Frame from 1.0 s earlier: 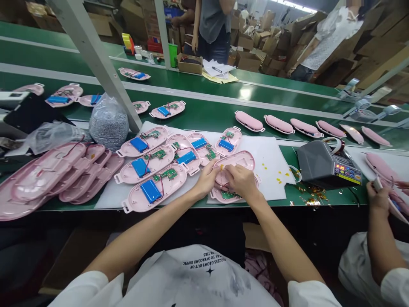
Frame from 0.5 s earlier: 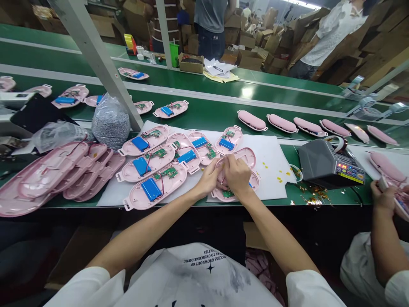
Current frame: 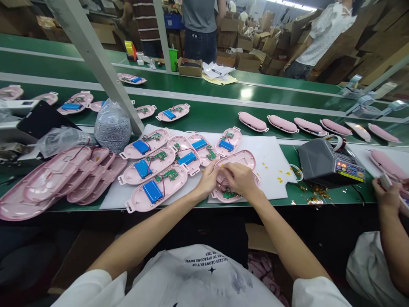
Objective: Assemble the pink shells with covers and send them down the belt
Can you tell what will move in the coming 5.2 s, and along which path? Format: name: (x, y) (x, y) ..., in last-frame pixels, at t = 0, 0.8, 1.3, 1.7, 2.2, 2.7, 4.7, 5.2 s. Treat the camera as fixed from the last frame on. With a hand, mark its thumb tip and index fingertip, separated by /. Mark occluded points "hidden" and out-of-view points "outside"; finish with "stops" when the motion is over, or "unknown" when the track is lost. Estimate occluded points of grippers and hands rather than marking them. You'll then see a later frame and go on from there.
pink shell with battery and circuit board: (230, 193) (230, 193) (230, 193) (230, 193) (230, 193) (230, 200) (256, 120) (256, 120)
pink oval cover: (238, 164) (237, 167) (236, 165) (235, 165) (236, 166) (236, 189) (257, 116) (257, 116)
pink shell with battery and circuit board: (174, 113) (174, 113) (174, 113) (174, 113) (174, 113) (174, 113) hidden (238, 181)
left hand: (224, 166)/(224, 161) (222, 167)/(225, 161) (222, 167)/(225, 164) (223, 167)/(225, 163) (223, 173)/(225, 165) (222, 197)/(238, 184) unknown
right hand: (225, 171)/(224, 172) (237, 179)/(237, 183) (226, 175)/(226, 180) (226, 178)/(228, 183) (224, 177)/(230, 181) (238, 200)/(233, 170) (327, 261)/(324, 258) unknown

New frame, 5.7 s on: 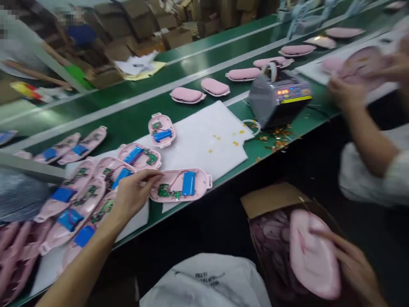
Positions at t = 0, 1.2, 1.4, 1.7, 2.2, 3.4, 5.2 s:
pink shell with battery and circuit board: (179, 185) (185, 108) stops
pink oval cover: (314, 253) (180, 171) (180, 171) (172, 175) (172, 173) (190, 170) (185, 101)
left hand: (161, 177)/(163, 175) (140, 192)/(144, 188) (143, 190)/(139, 185) (146, 185)/(145, 177) (146, 175)/(143, 170) (149, 189)/(148, 175) unknown
right hand: (315, 229)/(305, 221) (147, 174)/(137, 174) (147, 177)/(143, 174) (147, 177)/(146, 172) (281, 105)/(277, 116) (153, 176)/(163, 166) unknown

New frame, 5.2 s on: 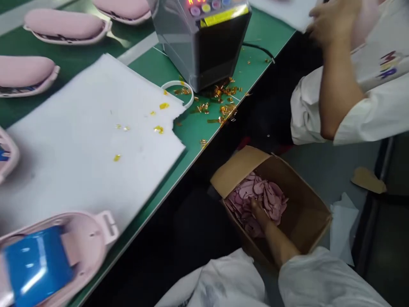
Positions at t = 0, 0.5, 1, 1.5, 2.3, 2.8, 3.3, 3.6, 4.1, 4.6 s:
pink shell with battery and circuit board: hidden (77, 258) (60, 267) outside stops
pink oval cover: hidden hidden hidden (114, 185) (85, 197) (68, 209) (67, 215) (67, 219) (85, 209) (74, 219)

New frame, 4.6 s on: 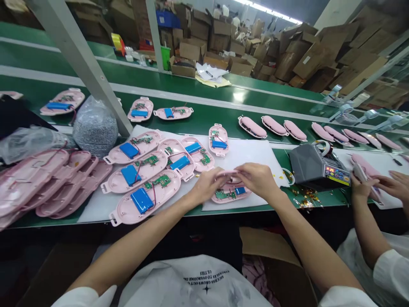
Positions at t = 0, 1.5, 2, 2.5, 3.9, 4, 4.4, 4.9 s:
pink oval cover: (230, 177) (237, 117) stops
pink shell with battery and circuit board: (173, 113) hidden (229, 194) stops
pink oval cover: hidden hidden hidden (318, 266) (241, 181) (240, 180) (228, 179) (225, 173)
pink shell with battery and circuit board: (219, 140) (219, 140) (226, 133) (244, 160) (241, 154) stops
right hand: (239, 176)/(237, 176) (316, 264)/(313, 266) unknown

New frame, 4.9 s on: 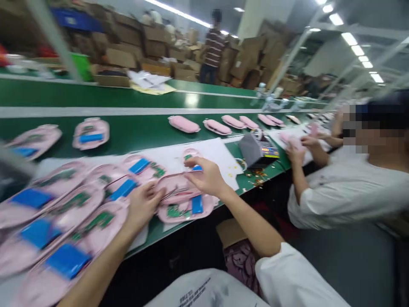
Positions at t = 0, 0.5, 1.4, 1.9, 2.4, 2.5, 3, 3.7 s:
left hand: (171, 188)/(167, 189) (173, 182)/(167, 184) (170, 184)/(162, 182) (171, 185)/(163, 182) (171, 184)/(163, 183) (170, 185)/(163, 183) (174, 192)/(173, 184) (171, 196)/(173, 183)
right hand: (198, 173)/(198, 165) (270, 155)/(264, 161) (268, 157)/(265, 162) (261, 176)/(261, 170) (273, 159)/(273, 163) (270, 159)/(274, 163) (196, 184)/(193, 180) (173, 187)/(169, 183)

